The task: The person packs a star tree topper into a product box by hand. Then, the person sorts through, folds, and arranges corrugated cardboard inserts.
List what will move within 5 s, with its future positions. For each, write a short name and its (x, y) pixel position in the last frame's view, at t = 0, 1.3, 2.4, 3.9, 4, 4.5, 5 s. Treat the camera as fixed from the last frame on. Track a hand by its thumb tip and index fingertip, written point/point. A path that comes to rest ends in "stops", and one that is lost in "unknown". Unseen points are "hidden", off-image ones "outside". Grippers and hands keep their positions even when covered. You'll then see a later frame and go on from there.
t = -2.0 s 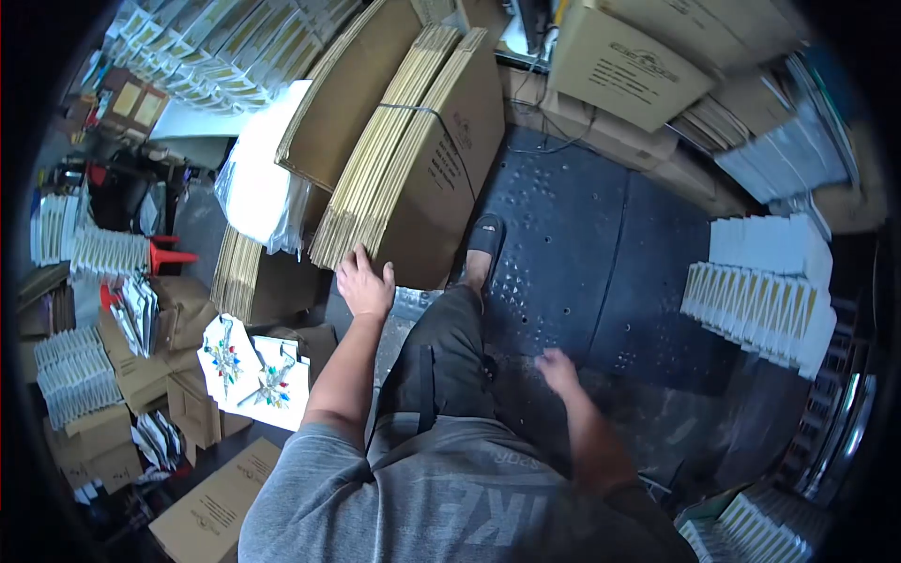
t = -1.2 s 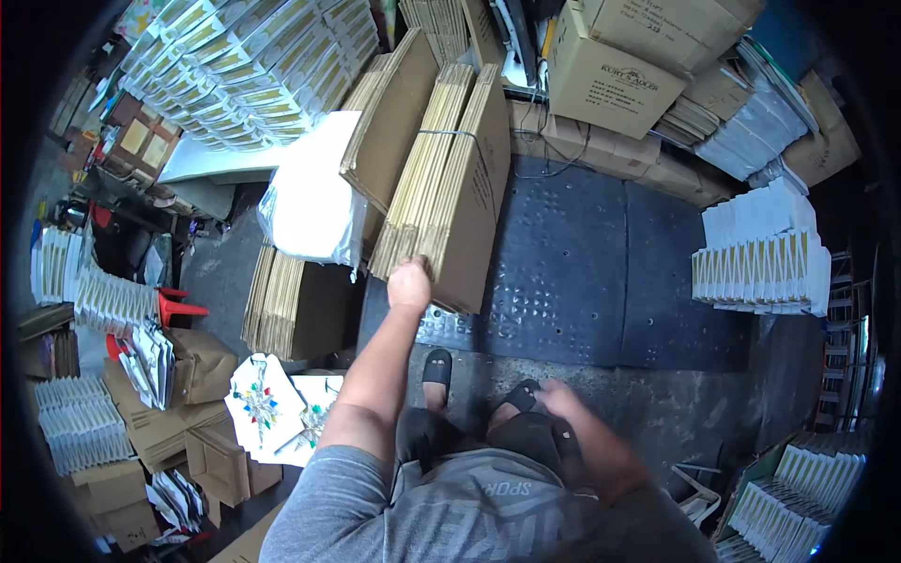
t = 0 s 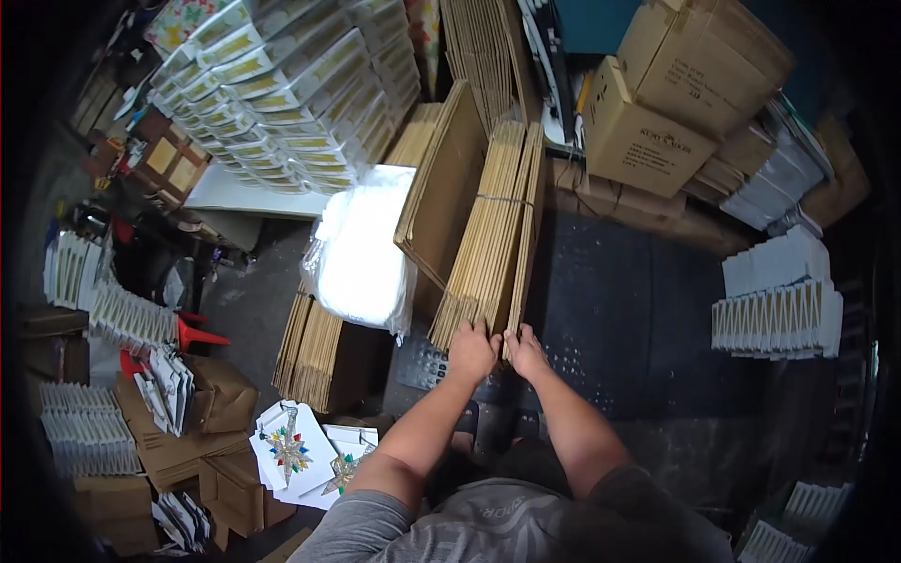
stack of flat cardboard sheets: (510, 232) (507, 238) (502, 273) (502, 257) (500, 261) (467, 399) (440, 503)
left hand: (489, 339)/(477, 317) (502, 346)/(485, 340) (493, 390)/(474, 385) (503, 357)/(481, 357) (501, 365)/(478, 365) (449, 512)/(426, 516) outside
right hand: (507, 332)/(520, 326) (513, 334)/(523, 334) (514, 335)/(523, 337) (515, 338)/(523, 340) (517, 338)/(523, 341) (515, 337)/(523, 338) (473, 446)/(445, 440)

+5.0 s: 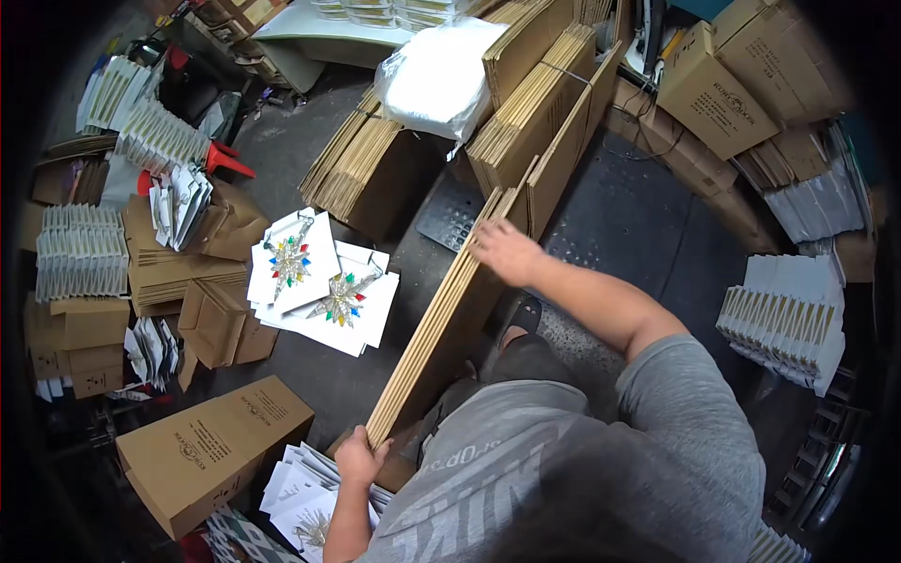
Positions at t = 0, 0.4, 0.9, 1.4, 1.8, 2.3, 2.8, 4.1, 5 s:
stack of flat cardboard sheets: (439, 327) (394, 367) (368, 364) (396, 372) (499, 335) (625, 303) (695, 305) (697, 244) (671, 252)
single flat cardboard sheet: (458, 321) (446, 327) (429, 365) (537, 377) (654, 373) (675, 364) (664, 339) (665, 296) (650, 297)
left hand: (389, 444)/(365, 443) (354, 470)/(334, 466) (323, 460)/(310, 448) (324, 440)/(318, 423) (413, 377)/(409, 354) (627, 269)/(619, 259) (713, 324)/(691, 273) (672, 252)/(652, 242) (642, 263)/(632, 244)
right hand: (498, 262)/(472, 245) (439, 329)/(439, 325) (452, 346)/(454, 336) (606, 375)/(606, 368) (689, 389)/(693, 386) (696, 373)/(702, 370) (683, 342)/(683, 337) (716, 314)/(721, 310) (654, 303)/(656, 292)

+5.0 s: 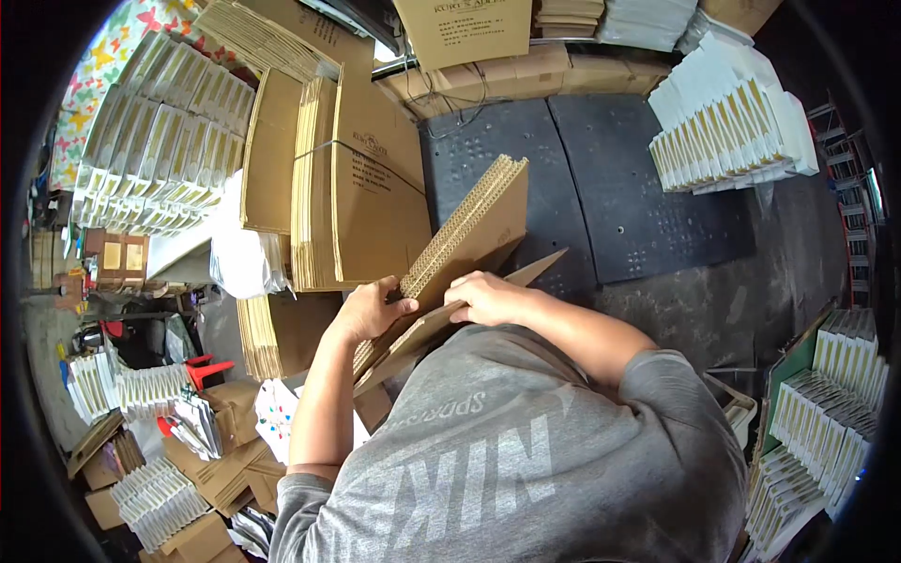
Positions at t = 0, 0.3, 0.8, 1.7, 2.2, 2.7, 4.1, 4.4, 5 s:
stack of flat cardboard sheets: (443, 256) (430, 264) (447, 256) (437, 269) (436, 276) (440, 279) (429, 298) (438, 317) (387, 466)
single flat cardboard sheet: (450, 317) (433, 308) (475, 277) (481, 298) (472, 303) (469, 297) hidden hidden hidden
left hand: (407, 306)/(397, 290) (406, 308)/(399, 292) (420, 311)/(411, 295) (411, 292)/(408, 289) (414, 293)/(414, 297) (412, 291)/(414, 296) (434, 320)/(414, 297) (409, 366)/(397, 357) (386, 496)/(368, 490)
right hand: (461, 317)/(455, 306) (505, 256)/(495, 236) (538, 209)/(552, 181) (502, 259)/(498, 225) (479, 267)/(472, 234) (474, 265)/(467, 229) (463, 263)/(458, 217) (511, 260)/(499, 235) (438, 402)/(419, 394)

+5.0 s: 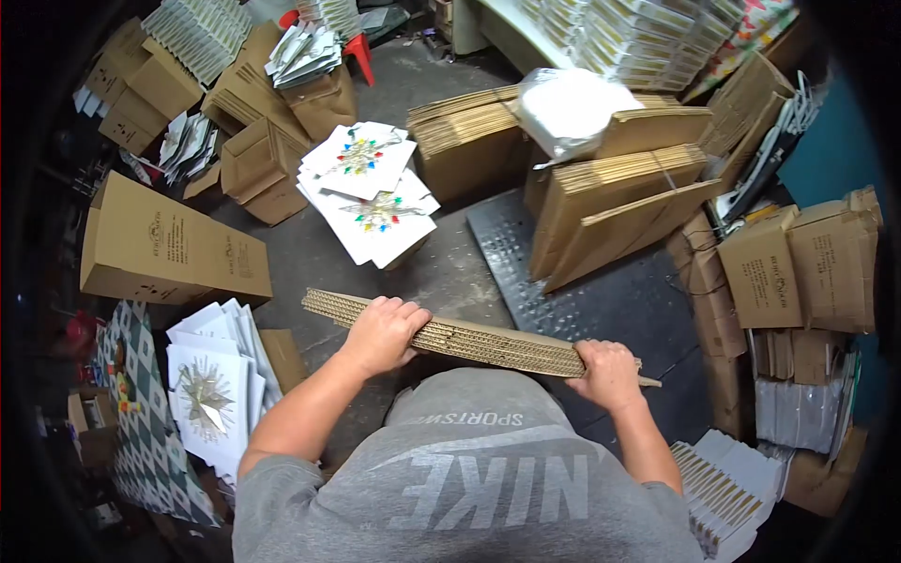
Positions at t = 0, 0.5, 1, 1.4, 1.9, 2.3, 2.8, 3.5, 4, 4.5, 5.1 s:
stack of flat cardboard sheets: (472, 339) (302, 279) (261, 238) (239, 196) (249, 152) (238, 117) (227, 99) (234, 83) (223, 46) (266, 31) (357, 12)
left hand: (416, 344)/(421, 321) (253, 286)/(257, 263) (232, 235)/(236, 224) (228, 184)/(232, 180) (243, 138)/(248, 135) (234, 105)/(238, 104) (215, 95)/(221, 93) (215, 83)/(219, 79) (202, 56)/(208, 50) (234, 54)/(238, 46) (328, 26)/(331, 20)
right hand: (573, 375)/(585, 359) (392, 306)/(396, 283) (325, 270)/(330, 251) (268, 246)/(278, 232) (255, 207)/(267, 198) (235, 157)/(245, 149) (228, 121)/(235, 115) (233, 86)/(237, 87) (233, 39)/(238, 38) (286, 19)/(289, 17) (393, 5)/(396, 1)

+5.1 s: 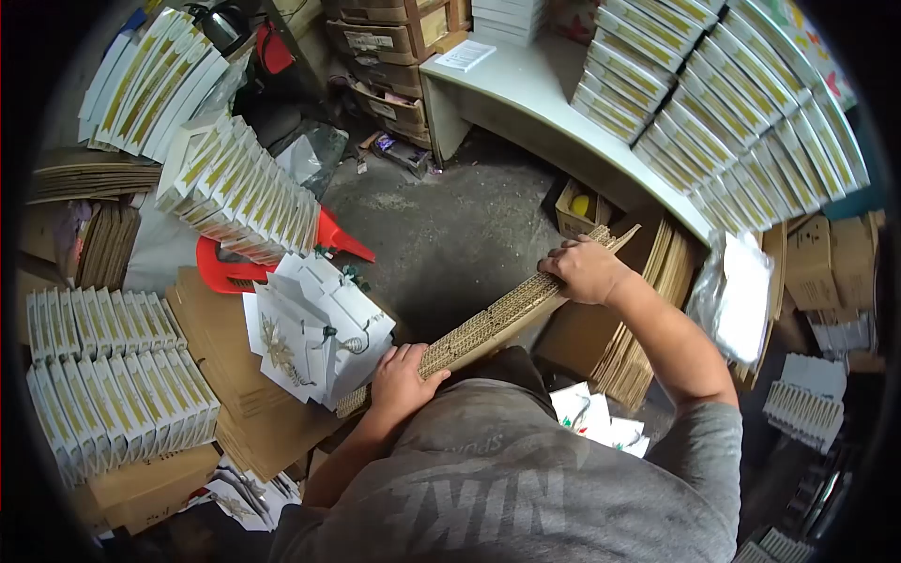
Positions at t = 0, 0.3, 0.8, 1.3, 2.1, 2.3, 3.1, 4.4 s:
stack of flat cardboard sheets: (486, 324) (502, 235) (442, 187) (403, 199) (400, 190) (398, 200) (445, 207) (587, 155)
left hand: (442, 373)/(423, 351) (455, 302)/(436, 282) (430, 239)/(410, 240) (401, 245)/(380, 251) (394, 233)/(386, 250) (402, 230)/(397, 249) (448, 282)/(429, 272) (559, 136)/(567, 128)
right hand: (564, 290)/(555, 270) (561, 212)/(561, 183) (539, 69)/(548, 68) (442, 5)/outside (421, 153)/(395, 147) (428, 157)/(403, 156) (457, 177)/(453, 177) (624, 196)/(630, 185)

